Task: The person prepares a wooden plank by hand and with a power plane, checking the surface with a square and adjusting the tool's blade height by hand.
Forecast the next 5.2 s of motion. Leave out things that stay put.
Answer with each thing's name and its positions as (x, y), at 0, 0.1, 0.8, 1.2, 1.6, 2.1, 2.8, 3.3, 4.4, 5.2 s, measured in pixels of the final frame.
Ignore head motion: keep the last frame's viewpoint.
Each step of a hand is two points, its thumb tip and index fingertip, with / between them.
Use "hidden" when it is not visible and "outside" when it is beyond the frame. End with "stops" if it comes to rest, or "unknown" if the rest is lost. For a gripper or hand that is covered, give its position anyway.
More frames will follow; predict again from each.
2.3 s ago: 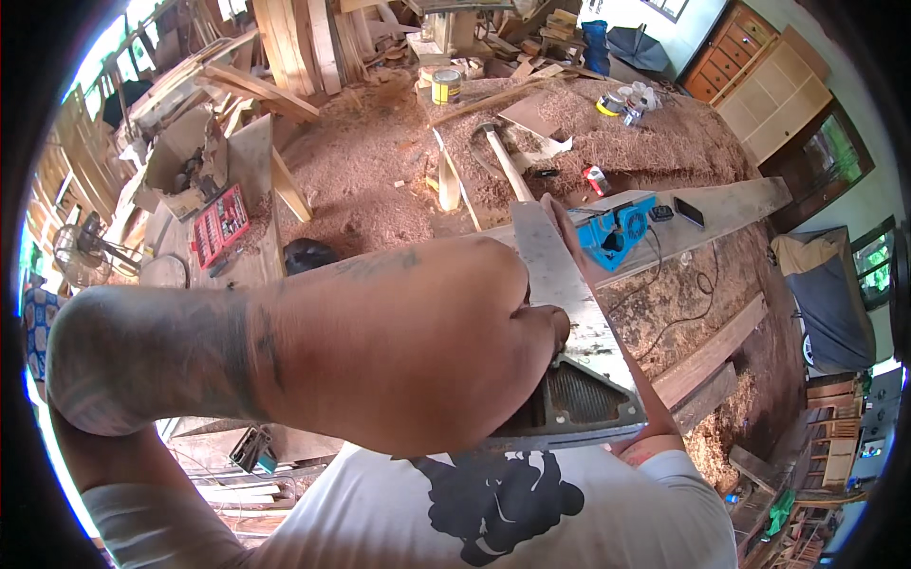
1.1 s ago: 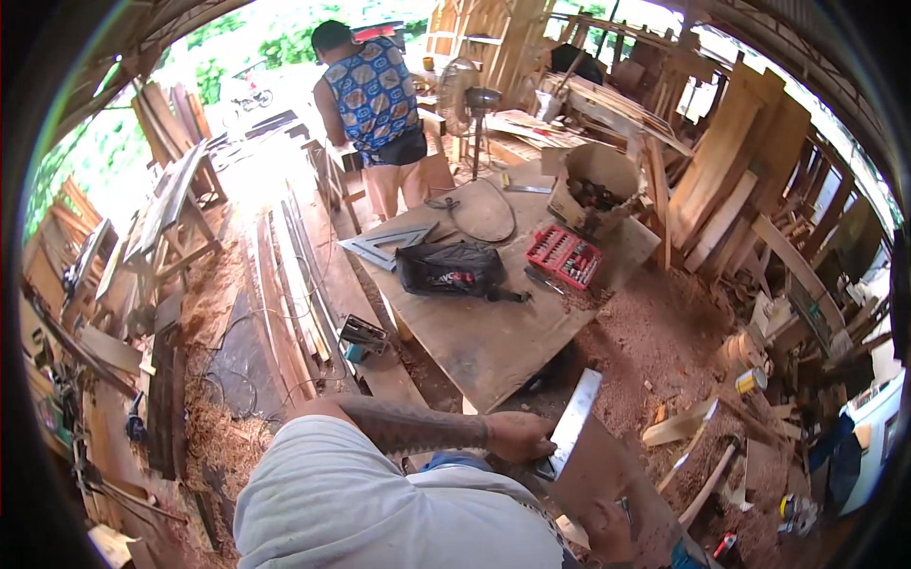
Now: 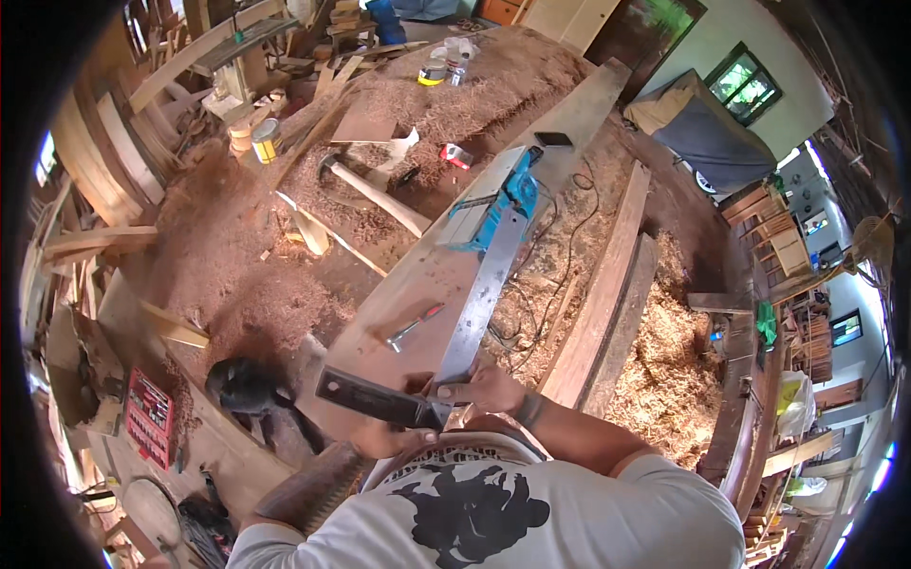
steel try square with black handle: (461, 353) (488, 341) (586, 299) (420, 199) (407, 226) (386, 242) (390, 179) (428, 129) (452, 241) (446, 259)
blue electric planer: (491, 202) (491, 202) (491, 202) (491, 202) (491, 202) (481, 211) (495, 214) (495, 207) (479, 210) (478, 227)
left hand: (438, 441)/(434, 381) (478, 418)/(463, 365) (566, 305)/(565, 295) (423, 220)/(420, 216) (417, 247)/(417, 249) (395, 250)/(397, 257) (387, 187)/(391, 192) (424, 138)/(424, 145) (474, 261)/(470, 256) (479, 277)/(475, 276)
right hand: (442, 393)/(421, 375) (475, 388)/(453, 370) (581, 330)/(570, 325) (574, 278)/(570, 276) (531, 158)/(525, 159) (508, 157)/(485, 162) (529, 203)/(533, 209) (535, 220)/(525, 237) (505, 199)/(497, 212) (479, 196)/(457, 171)

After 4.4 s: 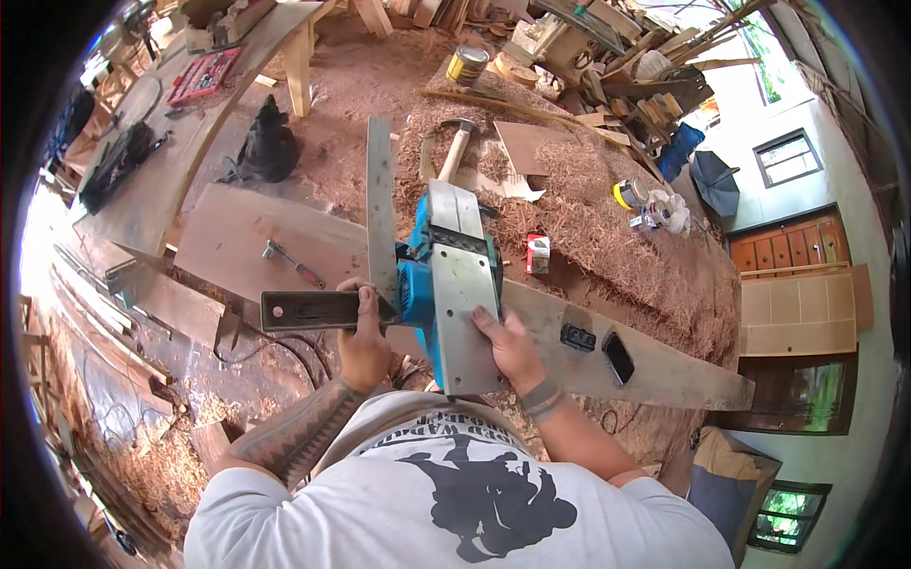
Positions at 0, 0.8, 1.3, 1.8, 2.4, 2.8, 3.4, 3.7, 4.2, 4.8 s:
steel try square with black handle: (382, 256) (379, 268) (392, 281) (390, 283) (394, 274) (396, 277) (414, 283) stops
blue electric planer: (455, 284) (418, 284) (426, 281) stops
left hand: (367, 291)/(374, 286) (368, 314)/(370, 309) (395, 345)/(386, 335) (398, 341)/(388, 332) (399, 332)/(393, 324) (399, 332)/(391, 323) (412, 347)/(401, 336) (409, 346)/(401, 331) (414, 351)/(408, 326) (418, 353)/(406, 328)
right hand: (480, 308)/(473, 313) (457, 268)/(482, 230) (463, 248)/(459, 234) (460, 251)/(455, 232) (465, 238)/(459, 227) (461, 250)/(454, 228) (462, 244)/(455, 230) (459, 254)/(454, 233) (458, 243)/(456, 230) (459, 254)/(454, 232)

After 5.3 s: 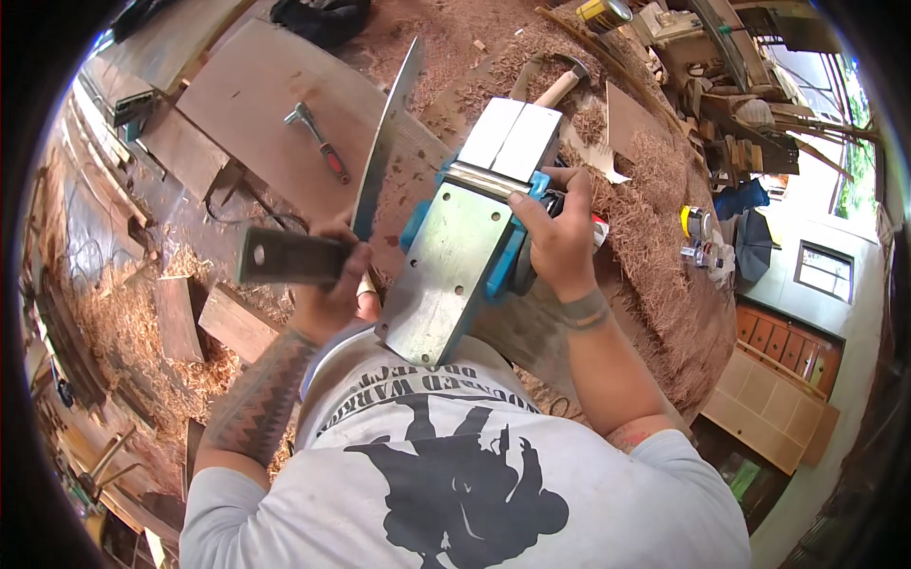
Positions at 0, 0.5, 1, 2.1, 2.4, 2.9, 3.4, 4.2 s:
steel try square with black handle: (369, 196) (383, 188) (387, 176) (401, 151) stops
ratchet wrench with red and black handle: (320, 141) (320, 141) (320, 141) (320, 141) (320, 141) (320, 141) (350, 121) (517, 137)
left hand: (363, 252)/(353, 240) (356, 223)/(357, 237) (360, 226)/(345, 253) (451, 171)/(452, 168) (454, 170)/(453, 170) (456, 172)/(459, 166) (467, 172)/(470, 163) (463, 167)/(465, 160)
right hand: (511, 205)/(541, 180) (519, 197)/(541, 178) (524, 193)/(546, 178) (522, 187)/(544, 175) (525, 187)/(547, 176) (473, 133)/(499, 94) (337, 128)/(351, 112) (503, 154)/(516, 139)

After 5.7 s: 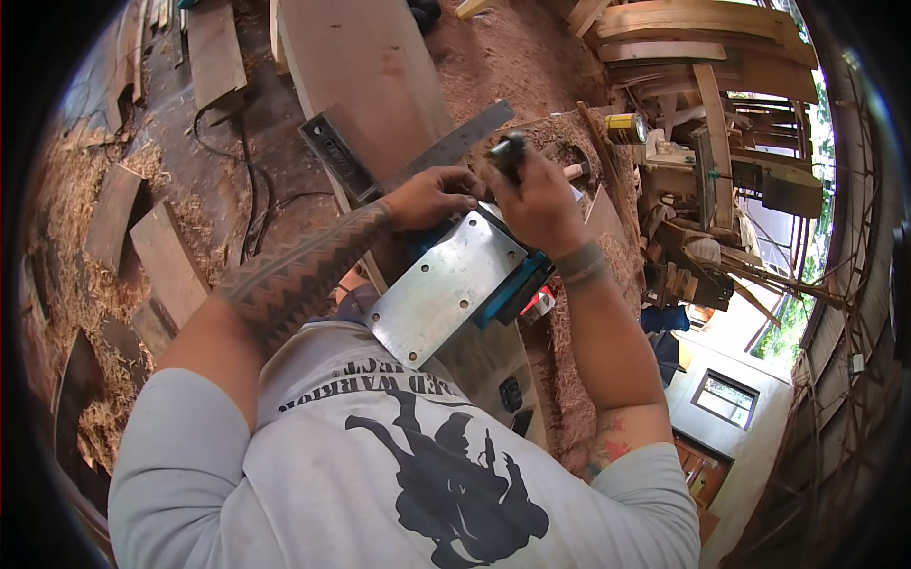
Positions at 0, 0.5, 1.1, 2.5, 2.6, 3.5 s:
ratchet wrench with red and black handle: (503, 161) (526, 148) (564, 204) (558, 173) (530, 159) (564, 209)
right hand: (496, 170)/(504, 153) (504, 156)/(516, 145) (547, 208)/(557, 205) (531, 184)/(544, 174) (510, 169)/(527, 157) (549, 214)/(559, 207)

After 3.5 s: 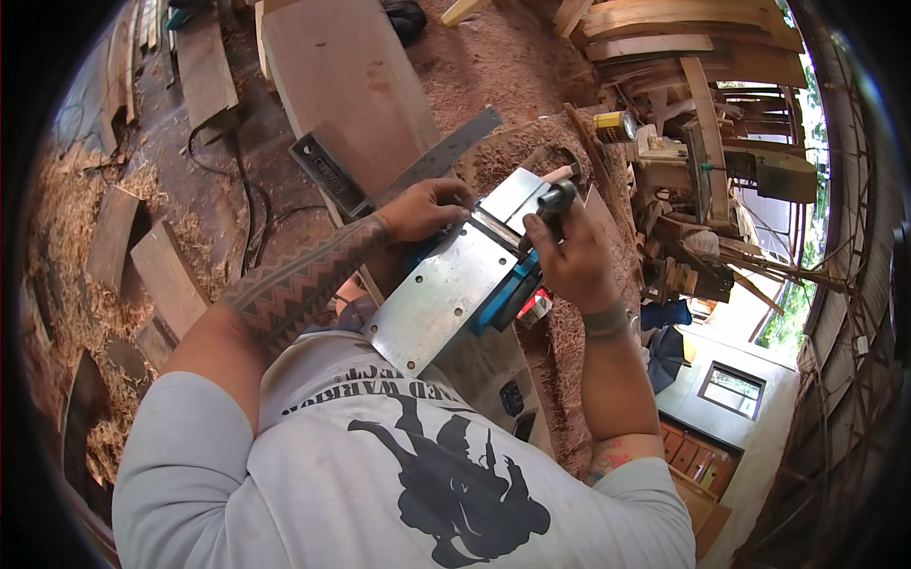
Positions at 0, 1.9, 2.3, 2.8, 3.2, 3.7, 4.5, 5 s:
ratchet wrench with red and black handle: (548, 213) (584, 218) (546, 227) (578, 290) (555, 292) (544, 237) (543, 239) (538, 242)
left hand: (465, 217)/(472, 209) (462, 214)/(467, 208) (463, 215)/(469, 208) (459, 214)/(465, 206) (474, 213)/(469, 192) (487, 212)/(476, 205) stops
right hand: (535, 219)/(544, 211) (552, 220)/(561, 213) (545, 226)/(554, 217) (572, 284)/(574, 281) (560, 300)/(559, 286) (535, 246)/(538, 226) (539, 246)/(555, 229) (537, 249)/(546, 234)

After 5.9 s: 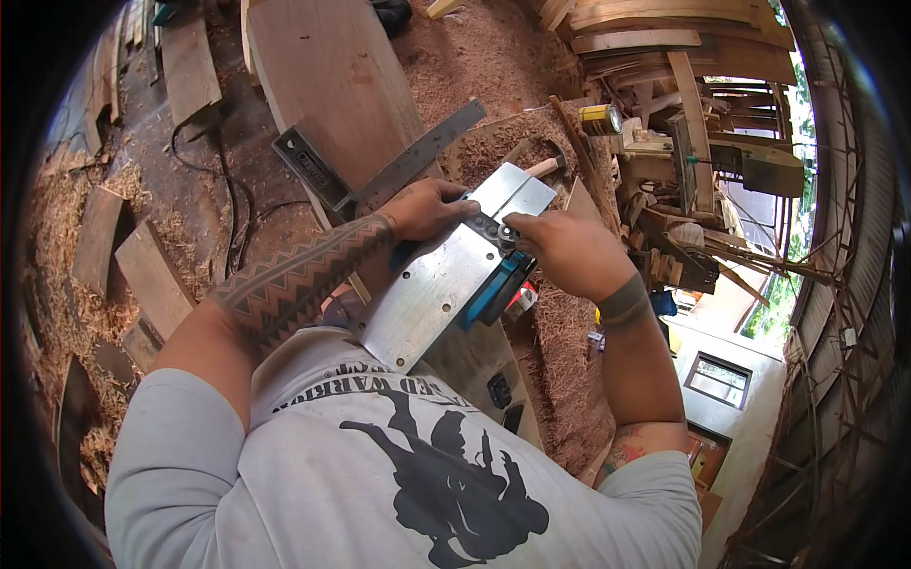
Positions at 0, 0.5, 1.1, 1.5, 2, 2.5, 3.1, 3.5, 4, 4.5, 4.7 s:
ratchet wrench with red and black handle: (524, 238) (523, 236) (524, 235) (593, 232) (566, 215) (561, 201) (570, 188) (574, 185) (521, 227) (514, 225) (513, 223)
left hand: (481, 208)/(470, 200) (480, 208)/(470, 202) (481, 208)/(471, 202) (472, 214)/(471, 201) (464, 216)/(468, 201) (466, 219)/(471, 204) (469, 217)/(472, 207) (472, 212)/(471, 205) stops
right hand: (527, 244)/(519, 221) (533, 241)/(515, 222) (535, 240)/(520, 220) (595, 240)/(595, 201) (562, 218)/(580, 192) (548, 210)/(576, 188) (551, 194)/(580, 173) (560, 176)/(567, 170) (517, 237)/(524, 226) (510, 235)/(515, 220) (515, 233)/(512, 214)

